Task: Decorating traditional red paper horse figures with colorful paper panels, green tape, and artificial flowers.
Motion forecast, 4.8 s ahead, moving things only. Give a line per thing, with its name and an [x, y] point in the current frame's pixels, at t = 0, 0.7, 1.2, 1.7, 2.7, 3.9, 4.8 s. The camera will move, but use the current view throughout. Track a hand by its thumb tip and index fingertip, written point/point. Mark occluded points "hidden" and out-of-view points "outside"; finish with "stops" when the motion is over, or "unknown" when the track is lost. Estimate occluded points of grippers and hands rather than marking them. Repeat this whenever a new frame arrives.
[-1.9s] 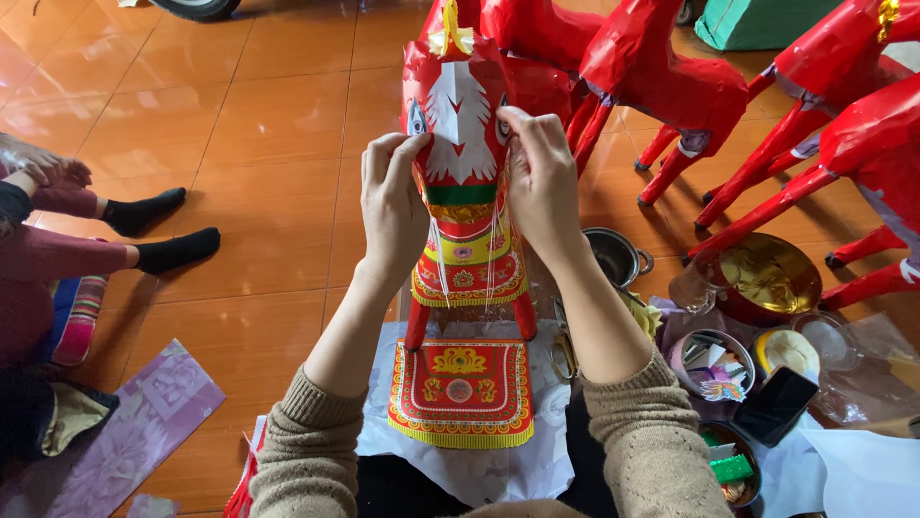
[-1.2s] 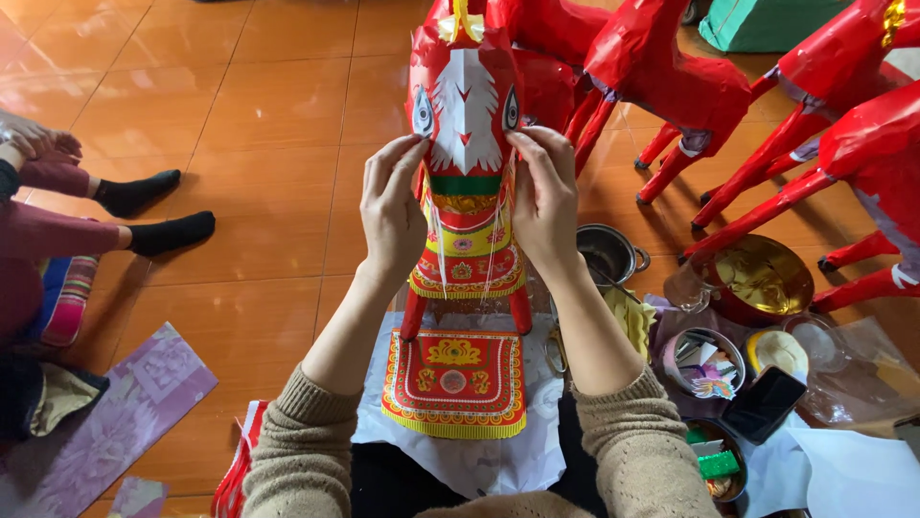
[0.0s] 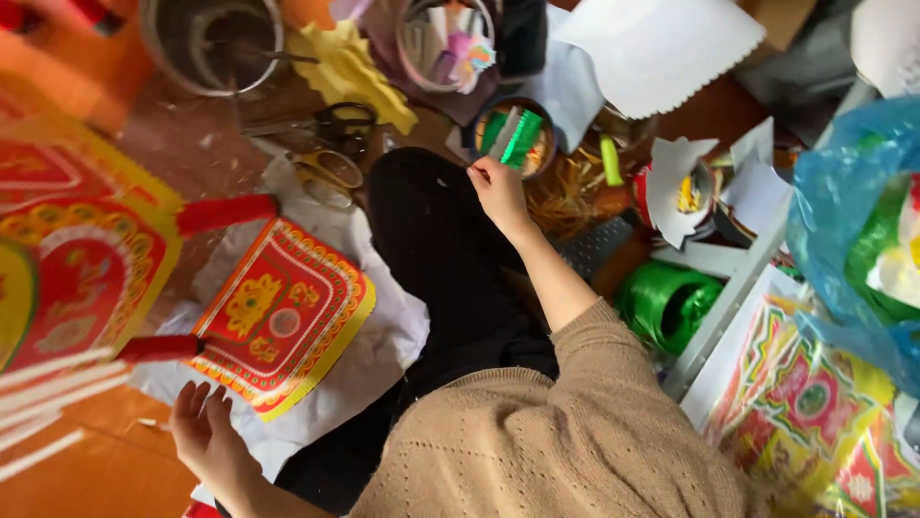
left hand: [210, 400]/[191, 387] [254, 374]/[246, 355] [265, 366]/[257, 346] [269, 367]/[260, 345] [284, 374]/[276, 354] [282, 369]/[271, 351] [287, 366]/[278, 348]
right hand: [468, 169]/[471, 174] [580, 161]/[574, 156] [578, 151]/[576, 140] [655, 102]/[656, 104] [495, 120]/[486, 86] [436, 68]/[425, 49] [433, 50]/[422, 38]

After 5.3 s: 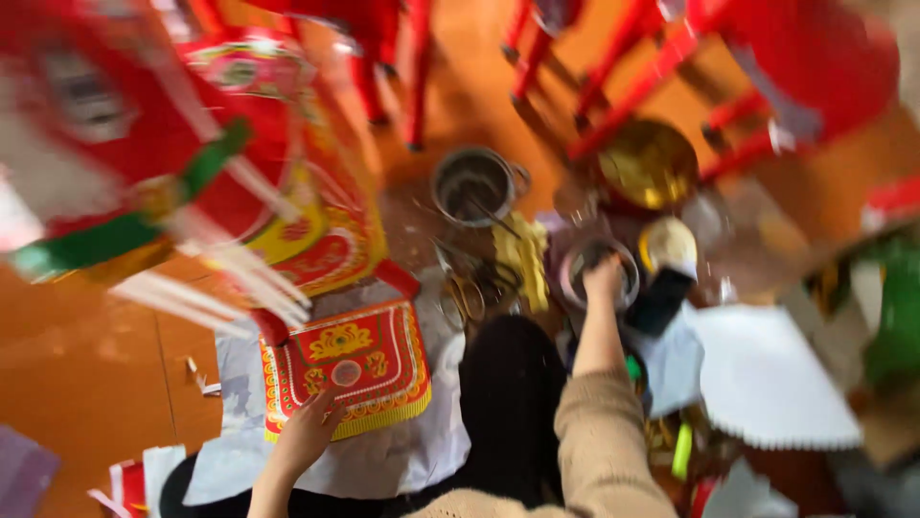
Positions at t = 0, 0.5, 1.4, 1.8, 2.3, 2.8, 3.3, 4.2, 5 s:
decorated red paper horse: [216, 180] [216, 180] [318, 149] [309, 142] [307, 201] [311, 214] [325, 213] [297, 151] [275, 220]
blue pen: hidden [602, 266] [546, 225] [408, 205] [26, 146] outside hidden [243, 226] hidden
left hand: [344, 410]/[342, 389] [335, 413]/[333, 383] [74, 304]/[27, 207] [71, 267]/[53, 177] [71, 498]/outside outside/[9, 365] outside/[25, 354] [55, 327]/outside [230, 347]/[219, 334]
right hand: [592, 263]/[600, 250] [600, 256]/[609, 253] [536, 242]/[541, 215] [338, 221]/[316, 210] unknown

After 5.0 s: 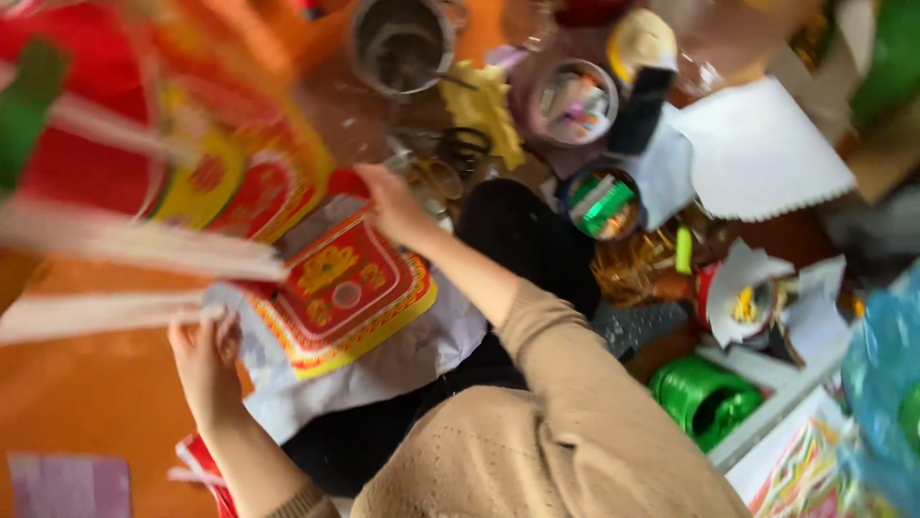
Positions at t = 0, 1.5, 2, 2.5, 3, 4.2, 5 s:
left hand: [203, 314]/[185, 305] [310, 314]/[313, 302] [315, 315]/[317, 308] [320, 315]/[322, 306] [316, 324]/[319, 316] [329, 314]/[330, 306] [342, 307]/[344, 298]
right hand: [359, 216]/[358, 169] [762, 311]/[766, 297] [765, 318]/[816, 324] [772, 312]/[797, 300] [625, 184]/[629, 192] [616, 108]/[608, 101] [592, 99]/[591, 87]

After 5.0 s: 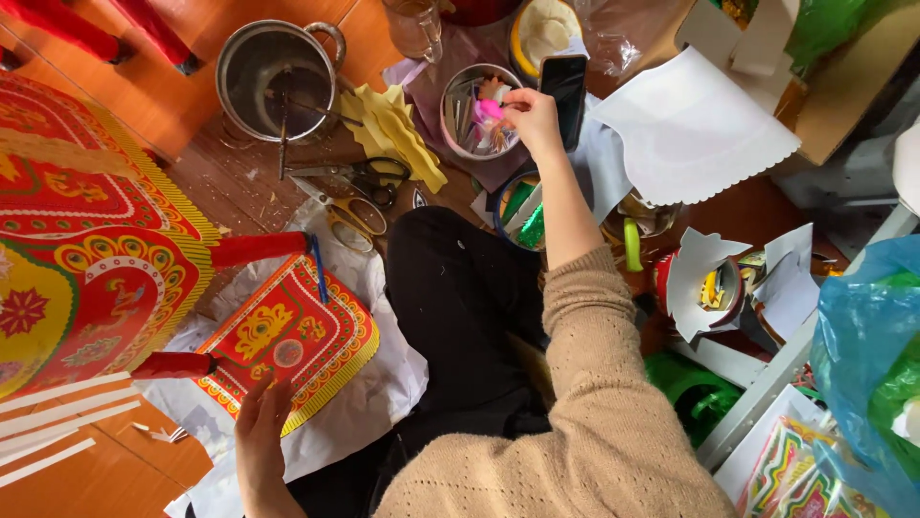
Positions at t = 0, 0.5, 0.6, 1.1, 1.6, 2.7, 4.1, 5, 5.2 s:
pink paper flower: [489, 109] [482, 110] [480, 110] [482, 107] [482, 87] [207, 436] [220, 429] [253, 426] [237, 428]
pink paper flower: hidden hidden hidden hidden [493, 70] [317, 286] [481, 183] stops
small peach paper flower: hidden hidden hidden hidden [492, 113] [288, 368] hidden hidden hidden
thin glue applicator stick: [283, 135] [283, 135] [283, 135] [283, 135] [283, 135] [283, 135] [283, 135] [283, 135] [272, 117]
left hand: [267, 391]/[271, 378] [271, 393]/[272, 381] [270, 395]/[270, 383] [267, 401]/[269, 387] [265, 401]/[269, 387] [226, 425]/[236, 424] [206, 444]/[225, 444] [248, 419]/[255, 411] [249, 428]/[242, 412]
right hand: [505, 112]/[502, 100] [500, 119]/[501, 104] [494, 119]/[496, 102] [500, 108]/[495, 90] [488, 84]/[500, 95] [269, 363]/[271, 368] [269, 424]/[264, 423] [259, 212]/[260, 189] [275, 161]/[272, 125]

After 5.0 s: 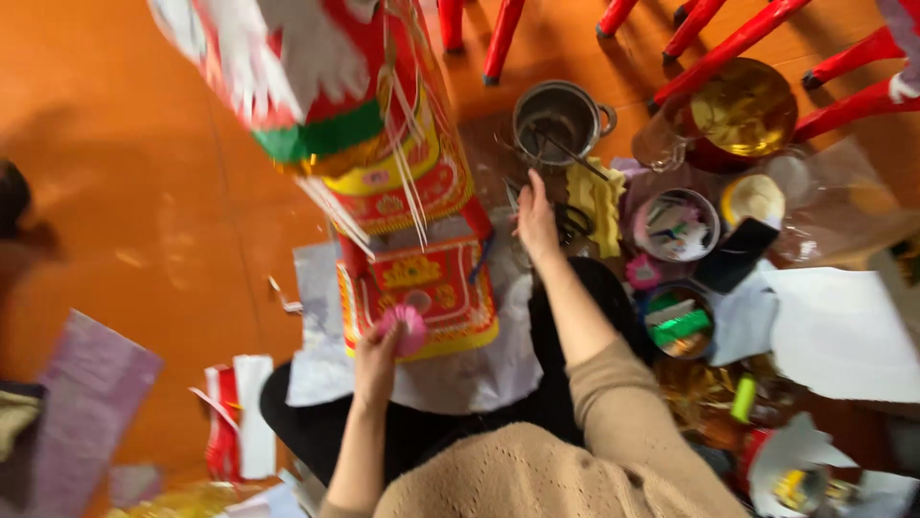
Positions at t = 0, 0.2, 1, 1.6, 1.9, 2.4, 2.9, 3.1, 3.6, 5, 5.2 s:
pink paper flower: [401, 329] [398, 322] [387, 297] [379, 300] [384, 302] [379, 314] [382, 321] [396, 329] [434, 338] [413, 320] [409, 323]
small peach paper flower: hidden hidden [470, 319] [470, 319] [470, 319] [470, 319] [473, 314] [461, 303] [444, 312] [407, 321] [400, 322]
thin glue applicator stick: [538, 152] [538, 140] [491, 342] [436, 340] [460, 325] [558, 149] [562, 152] stops
left hand: [399, 322]/[401, 322] [403, 328]/[401, 314] [382, 301]/[386, 290] [368, 313]/[374, 303] [368, 313]/[376, 302] [368, 324]/[371, 311] [368, 333]/[374, 319] [379, 336]/[386, 326] [422, 339]/[436, 325] [413, 320]/[418, 315] [412, 320]/[415, 317]
right hand: [524, 189]/[525, 176] [530, 167]/[544, 144] [513, 352]/[498, 341] [477, 372]/[457, 356] [490, 356]/[471, 338] [568, 173]/[583, 142] [476, 311]/[479, 305] [468, 310]/[470, 301] [447, 330]/[446, 295] [418, 344]/[417, 334] [422, 343]/[411, 321]

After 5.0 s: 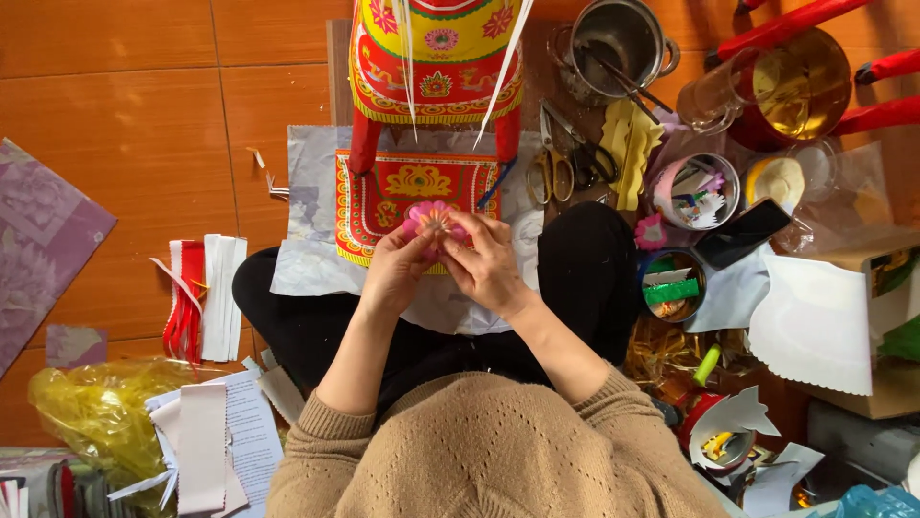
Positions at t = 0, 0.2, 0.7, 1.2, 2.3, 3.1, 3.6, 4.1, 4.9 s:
pink paper flower: [434, 226] [431, 227] [437, 231] [450, 226] [455, 204] [416, 224] [393, 190] [390, 195] [453, 189]
thin glue applicator stick: [621, 83] [621, 83] [621, 83] [621, 83] [621, 83] [607, 84] [470, 224] [451, 234] [633, 81]
left hand: [432, 227]/[436, 223] [430, 226]/[433, 224] [443, 246]/[440, 219] [440, 242]/[415, 204] [455, 209]/[444, 202] [407, 222]/[409, 208] [371, 191]/[380, 180] [368, 201]/[377, 189] [422, 190]/[433, 178]
right hand: [439, 251]/[438, 241] [446, 250]/[440, 224] [438, 240]/[446, 234] [451, 229]/[460, 225] [477, 234]/[469, 208] [636, 124]/[624, 113] [513, 272]/[504, 259] [498, 274]/[484, 259] [638, 134]/[643, 121]

